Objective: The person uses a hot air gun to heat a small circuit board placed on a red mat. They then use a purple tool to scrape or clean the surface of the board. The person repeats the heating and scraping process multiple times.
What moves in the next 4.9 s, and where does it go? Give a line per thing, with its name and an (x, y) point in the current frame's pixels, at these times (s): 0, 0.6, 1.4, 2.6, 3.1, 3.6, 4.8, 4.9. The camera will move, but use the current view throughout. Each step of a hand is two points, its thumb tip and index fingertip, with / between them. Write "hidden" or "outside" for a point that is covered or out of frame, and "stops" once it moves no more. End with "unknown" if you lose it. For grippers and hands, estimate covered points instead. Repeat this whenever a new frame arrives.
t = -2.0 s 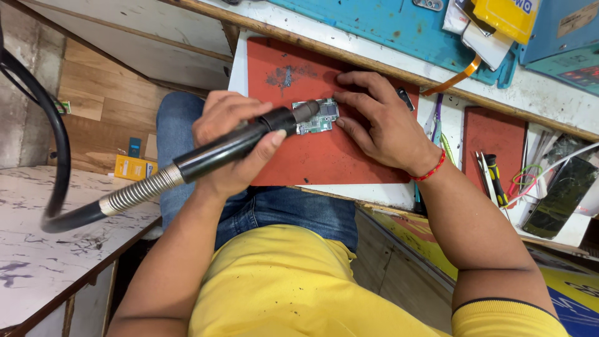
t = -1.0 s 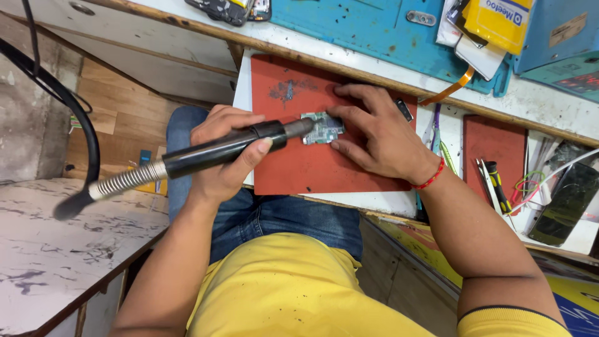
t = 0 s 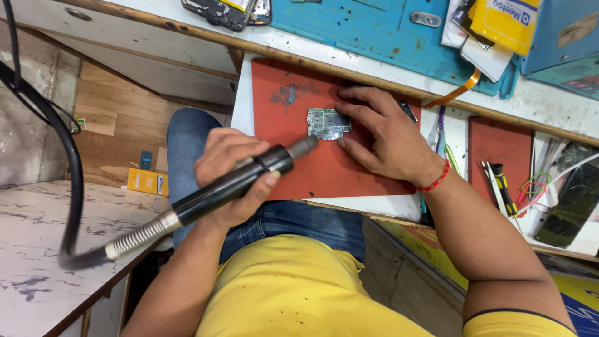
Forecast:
black hot air gun: (230, 187) (238, 191) outside hidden hidden hidden hidden hidden
small green circuit board: (328, 124) (312, 131) (312, 131) (332, 141) (330, 137) (333, 134) (330, 126) (326, 130)
purple toothbrush: (441, 134) (441, 134) (441, 134) (441, 134) (457, 140) (414, 157) (352, 136) (348, 134)
left hand: (277, 176)/(265, 151) (288, 180)/(273, 150) outside (329, 157)/(319, 126) (327, 156)/(314, 124) (329, 156)/(320, 126) (322, 149)/(306, 122) (323, 149)/(306, 123)
right hand: (344, 141)/(337, 104) (326, 167)/(326, 110) (319, 140)/(338, 84) (417, 168)/(446, 157) (456, 162)/(460, 157) (424, 177)/(413, 177) (365, 168)/(351, 133) (367, 167)/(352, 132)

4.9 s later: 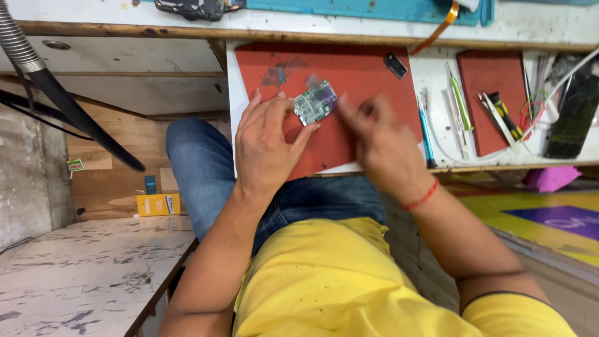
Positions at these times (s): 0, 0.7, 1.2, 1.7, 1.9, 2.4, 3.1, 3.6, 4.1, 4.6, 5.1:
small green circuit board: (314, 102) (308, 101) (311, 95) (331, 90) (326, 83) (326, 78) (316, 95) (310, 97) stops
purple toothbrush: (337, 101) (332, 98) (332, 99) (357, 111) (370, 95) (360, 95) (323, 118) (312, 121) (315, 122) (319, 108) (334, 94)
left hand: (316, 124)/(293, 101) (312, 125)/(289, 87) (312, 127)/(295, 92) (308, 122)/(302, 90) (303, 118)/(298, 86) (307, 114)/(297, 87) (307, 121)/(294, 91) stops
right hand: (364, 131)/(341, 99) (358, 132)/(335, 103) (360, 139)/(333, 104) (360, 136)/(341, 98) (363, 136)/(344, 98) (357, 138)/(338, 95) (356, 141)/(329, 106) (351, 137)/(326, 106) (353, 143)/(327, 111) (354, 138)/(328, 108) (358, 137)/(332, 103)

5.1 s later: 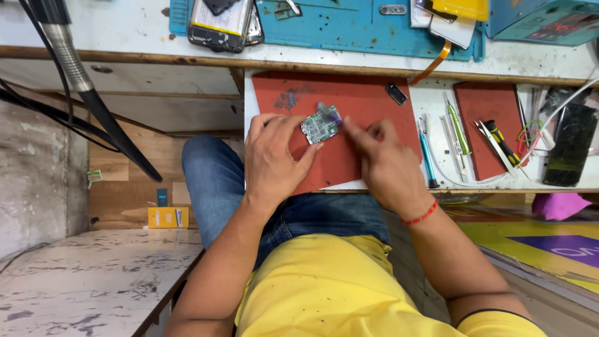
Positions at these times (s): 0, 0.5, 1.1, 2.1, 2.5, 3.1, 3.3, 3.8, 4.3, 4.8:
purple toothbrush: (342, 123) (346, 122) (327, 142) (338, 129) (340, 134) (342, 134) (332, 139) (340, 126) (331, 128) (338, 127)

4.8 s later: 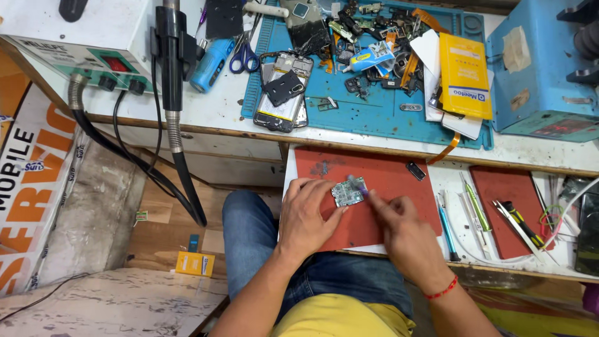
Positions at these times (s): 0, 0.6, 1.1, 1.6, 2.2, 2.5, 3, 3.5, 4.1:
small green circuit board: (349, 192) (354, 195) (353, 198) (350, 195) (352, 201) (353, 202) (353, 201) (362, 210) (355, 211)
purple toothbrush: (367, 195) (353, 211) (354, 213) (354, 209) (374, 198) (362, 211) (363, 220) (368, 209) (372, 207)
left hand: (344, 211)/(334, 185) (347, 213)/(338, 187) (346, 215)/(338, 193) (342, 213)/(336, 189) (344, 215)/(338, 194) (347, 218)/(341, 196) (345, 219)/(336, 193) (354, 225)/(346, 194) (357, 227)/(338, 205)
right hand: (385, 229)/(368, 199) (382, 232)/(366, 204) (383, 230)/(365, 204) (381, 232)/(366, 205) (385, 230)/(370, 203) (386, 231)/(370, 205) (383, 239)/(364, 212) (388, 235)/(376, 211) (390, 242)/(373, 213)

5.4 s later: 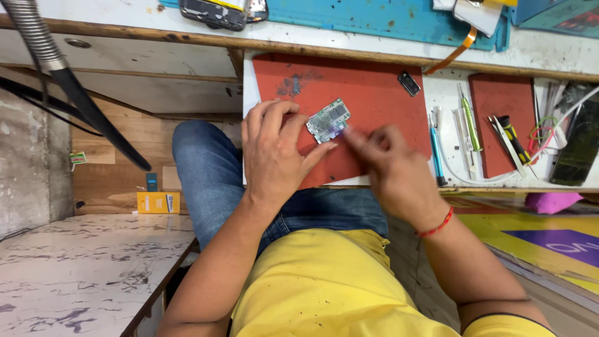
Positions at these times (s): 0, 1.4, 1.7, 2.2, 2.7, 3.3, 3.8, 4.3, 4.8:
purple toothbrush: (342, 134) (357, 115) (352, 127) (340, 140) (337, 145) (356, 116) (354, 119) (352, 131) (335, 149)

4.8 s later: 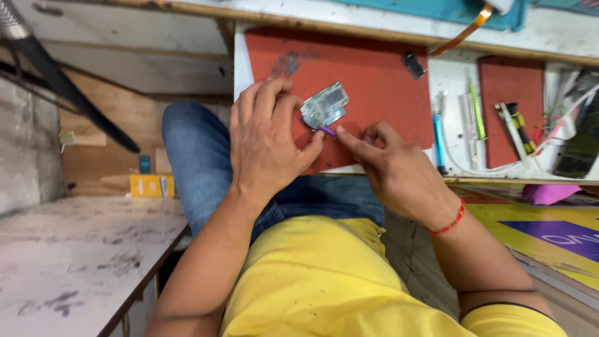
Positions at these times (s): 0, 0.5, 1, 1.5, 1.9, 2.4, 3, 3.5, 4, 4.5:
purple toothbrush: (331, 133) (333, 133) (340, 130) (344, 126) (338, 121) (341, 128) (348, 101) (349, 116) (345, 114) (329, 127)

